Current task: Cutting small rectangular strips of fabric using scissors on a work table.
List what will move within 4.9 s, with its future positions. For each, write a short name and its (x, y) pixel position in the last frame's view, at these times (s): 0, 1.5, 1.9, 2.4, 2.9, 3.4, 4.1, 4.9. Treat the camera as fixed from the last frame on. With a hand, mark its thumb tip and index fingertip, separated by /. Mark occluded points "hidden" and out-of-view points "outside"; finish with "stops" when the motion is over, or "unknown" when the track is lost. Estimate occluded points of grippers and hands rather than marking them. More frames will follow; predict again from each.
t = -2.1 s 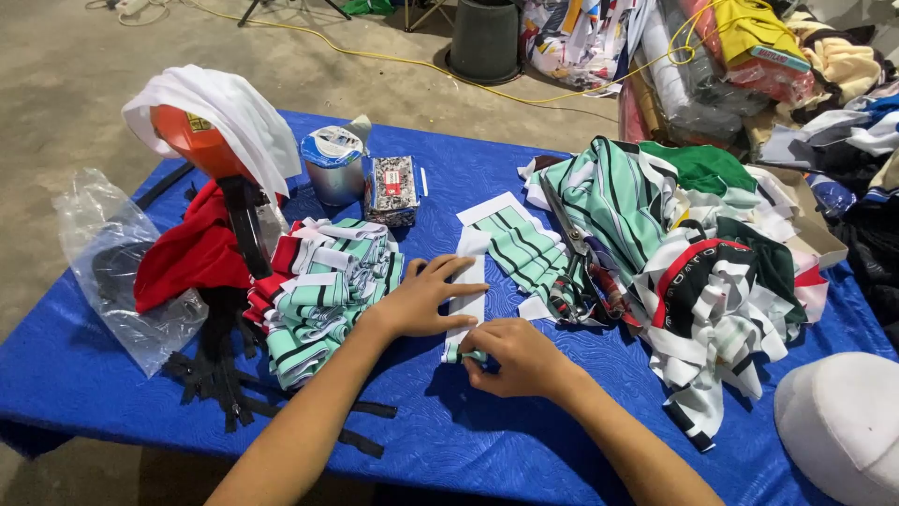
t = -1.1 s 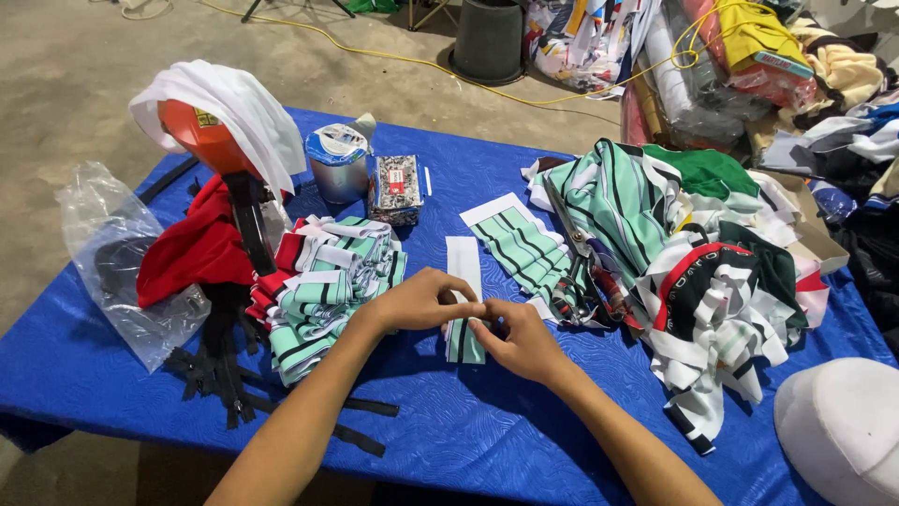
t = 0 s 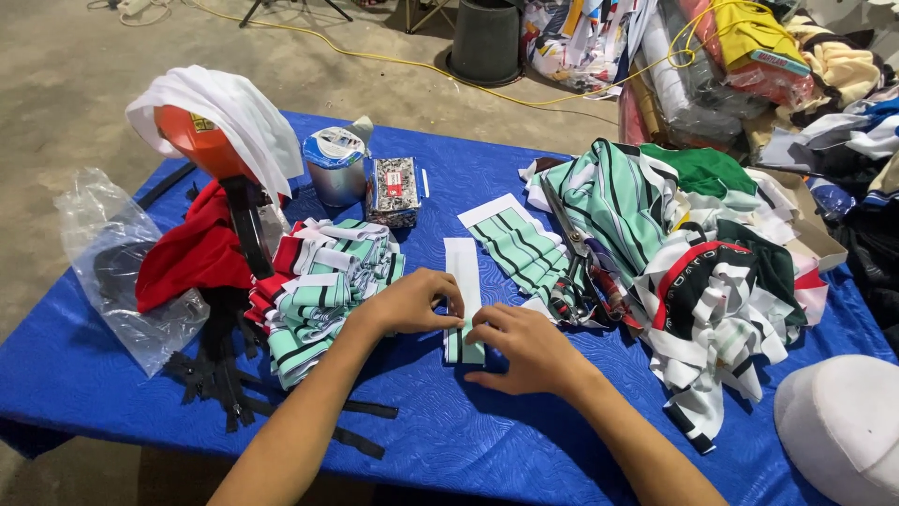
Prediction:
narrow mint striped fabric strip: (465, 299) (459, 307) (459, 308) (456, 311) (454, 312) (455, 310) (458, 310) (455, 331)
left hand: (465, 321)/(458, 317) (473, 322)/(474, 306) (461, 317)/(471, 299) (461, 318)/(468, 307) (453, 285)/(459, 298) (453, 311)/(455, 305) (457, 303)/(456, 294) (465, 293)/(461, 308)
right hand: (467, 373)/(473, 345) (469, 320)/(467, 310) (465, 322)/(468, 300) (470, 319)/(471, 297) (467, 314)/(464, 299) (460, 350)/(459, 327) (458, 350)/(469, 347) (457, 326)/(455, 318)

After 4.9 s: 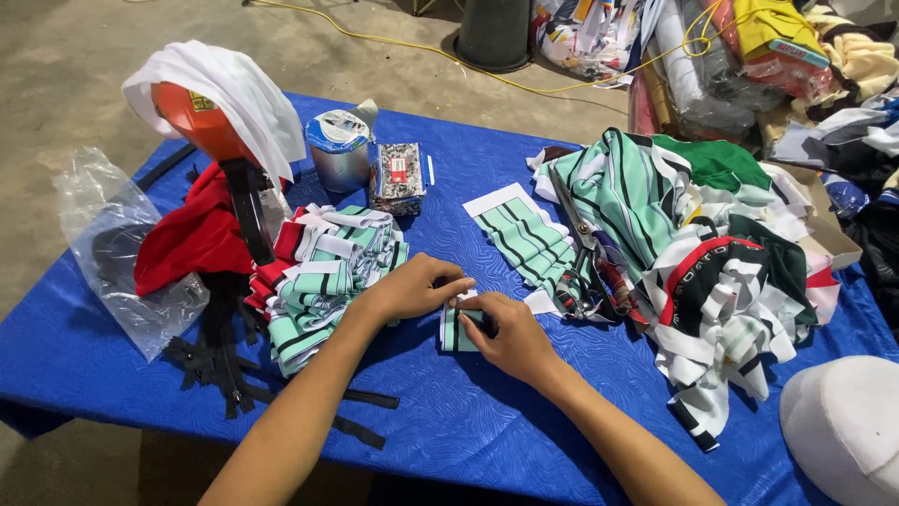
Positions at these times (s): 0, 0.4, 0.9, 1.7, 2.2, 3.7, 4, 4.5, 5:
narrow mint striped fabric strip: (458, 322) (461, 322) (461, 319) (459, 333) (449, 253) (333, 282) stops
wide mint striped fabric panel: (524, 240) (524, 240) (524, 240) (524, 240) (524, 240) (545, 232) (541, 232) (514, 227) (507, 214)
large scissors with cloth-wrapped handles: (582, 243) (582, 243) (582, 243) (582, 243) (582, 243) (602, 241) (605, 249) (597, 253) (594, 244)
left hand: (470, 284)/(465, 299) (460, 296)/(453, 289) (461, 299)/(468, 283) (460, 287)/(474, 273) (463, 282)/(465, 282) (564, 279)/(556, 253) (557, 254)/(537, 218) (537, 262)/(525, 236) (537, 285)/(543, 261)
right hand: (461, 317)/(459, 309) (474, 308)/(476, 292) (471, 308)/(477, 276) (474, 323)/(474, 313) (463, 245)/(468, 237) (606, 271)/(624, 272) (597, 283)/(619, 288) (608, 240)/(595, 272) (617, 244)/(582, 275)

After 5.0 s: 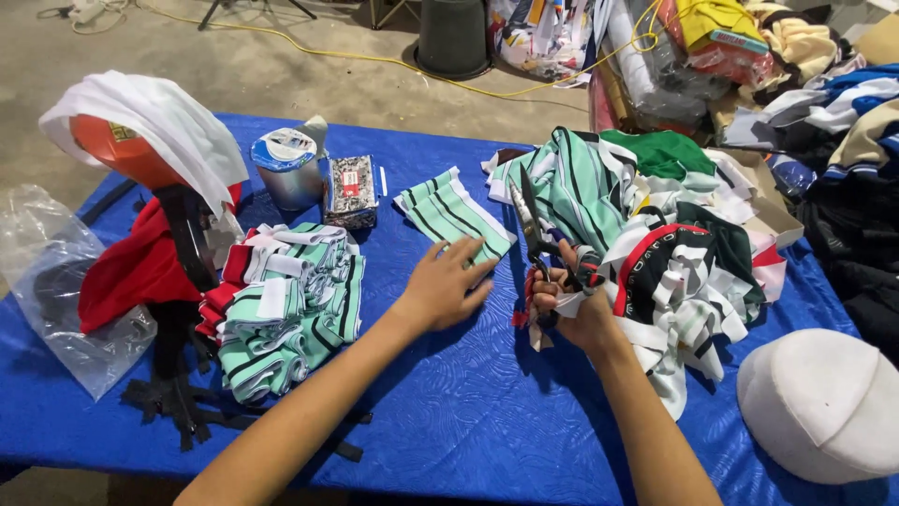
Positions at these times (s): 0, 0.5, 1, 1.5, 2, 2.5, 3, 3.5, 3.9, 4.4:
wide mint striped fabric panel: (455, 221) (452, 228) (455, 236) (455, 221) (444, 201) (440, 225) (439, 221) (439, 222) (436, 228) (432, 234)
large scissors with cloth-wrapped handles: (542, 243) (532, 248) (523, 256) (524, 253) (531, 316) (529, 329) (516, 342) stops
left hand: (490, 288)/(496, 264) (490, 311)/(483, 274) (467, 293)/(464, 290) (468, 233)/(463, 248) (471, 208)/(464, 217) (482, 292)/(486, 282) (465, 275)/(466, 272) (457, 276)/(461, 262) (476, 286)/(490, 282) (478, 288)/(475, 277)
right hand: (563, 241)/(534, 274) (559, 245)/(528, 277) (555, 251)/(524, 280) (566, 243)/(520, 285) (576, 310)/(557, 371) (571, 336)/(554, 391) (538, 354)/(530, 402) (604, 413)/(555, 358) (541, 354)/(531, 409) (539, 354)/(539, 408)

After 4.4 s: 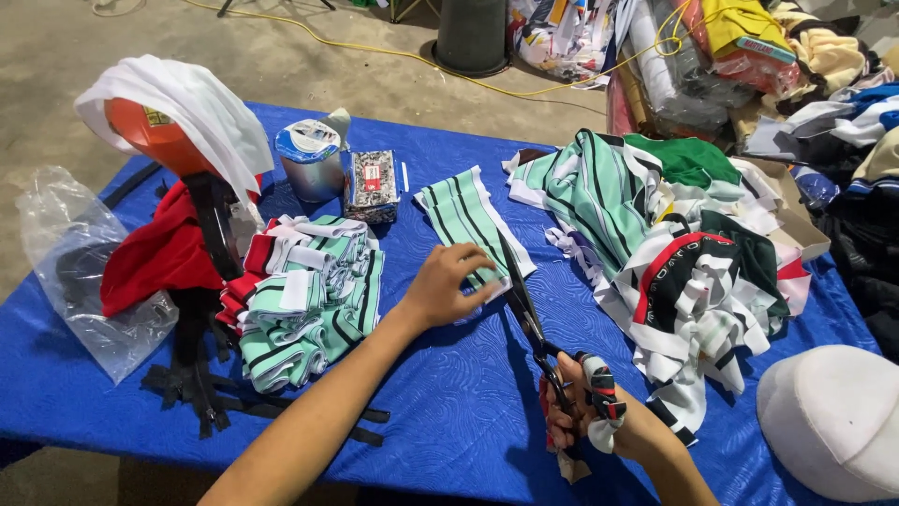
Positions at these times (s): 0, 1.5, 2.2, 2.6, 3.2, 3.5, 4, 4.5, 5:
left hand: (500, 285)/(497, 274) (493, 298)/(517, 283) (485, 260)/(474, 228) (504, 299)/(513, 280) (502, 297)/(504, 284) (492, 282)/(492, 286) stops
right hand: (560, 355)/(558, 409) (576, 348)/(560, 399) (578, 344)/(552, 399) (573, 344)/(552, 398) (570, 349)/(552, 391) (565, 349)/(566, 397) (565, 351)/(566, 398) (563, 355)/(568, 405) (566, 354)/(548, 398)

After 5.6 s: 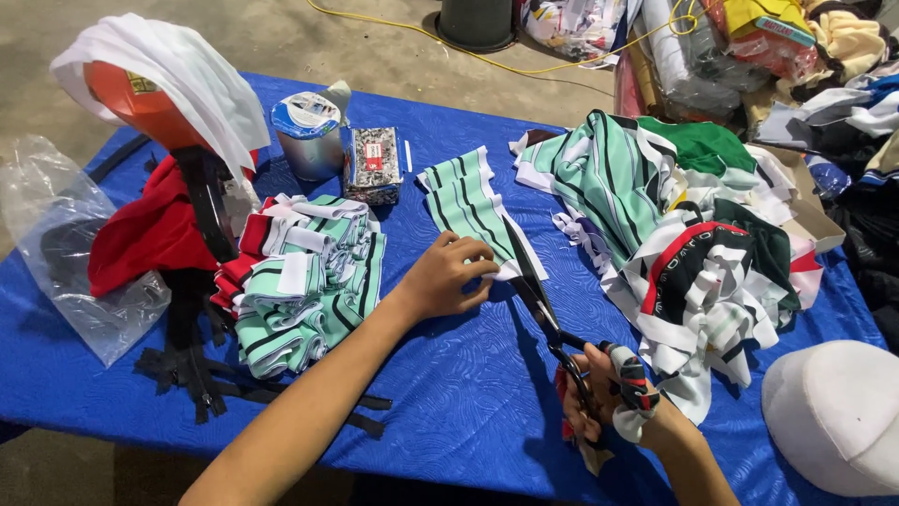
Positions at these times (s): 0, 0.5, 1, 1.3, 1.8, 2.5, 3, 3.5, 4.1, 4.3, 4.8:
wide mint striped fabric panel: (475, 211) (478, 216) (459, 214) (478, 222) (473, 227) (473, 218) (499, 148) (479, 233) stops
large scissors with cloth-wrapped handles: (549, 326) (544, 331) (641, 315) (582, 269) (567, 265) (573, 246) stops
left hand: (490, 280)/(494, 275) (487, 241)/(488, 221) (464, 249)/(467, 215) (506, 308)/(507, 283) (483, 262)/(473, 235) (473, 290)/(470, 274) (470, 183)/(491, 174) (466, 264)/(472, 252) (508, 229)/(495, 197) (527, 234)/(510, 187) (520, 224)/(503, 180)
right hand: (587, 346)/(573, 398) (575, 347)/(560, 393) (649, 351)/(619, 363) (550, 294)/(576, 307) (557, 292)/(598, 280) (498, 291)/(497, 261) (525, 204)/(524, 215) (504, 325)/(495, 313) (475, 345)/(485, 290) (450, 390)/(462, 305) (458, 388)/(460, 313)

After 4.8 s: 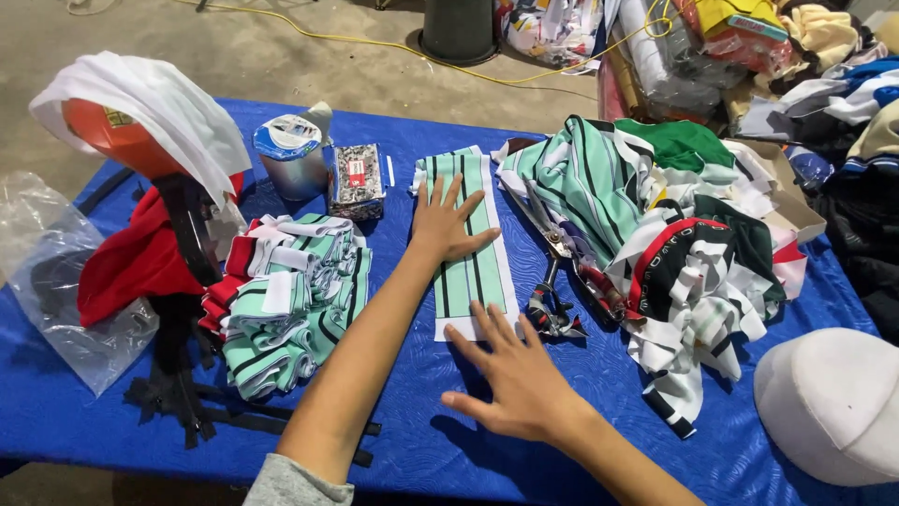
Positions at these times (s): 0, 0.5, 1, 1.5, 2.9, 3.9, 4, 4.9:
wide mint striped fabric panel: (465, 245) (464, 246) (469, 241) (471, 219) (460, 199) (465, 209) stops
large scissors with cloth-wrapped handles: (556, 249) (556, 249) (560, 252) (559, 253) (526, 347) (515, 332) (512, 330) (509, 328)
left hand: (501, 231)/(483, 189) (483, 310)/(477, 270) (479, 325)/(477, 276) (489, 284)/(481, 234) (459, 234)/(457, 235) (469, 264)/(471, 265) stops
right hand: (443, 398)/(443, 323) (528, 312)/(530, 300) (549, 300)/(582, 302) (554, 278)/(558, 295) (562, 361)/(555, 425) (533, 348)/(528, 402) (522, 347)/(525, 398) (513, 348)/(529, 399)

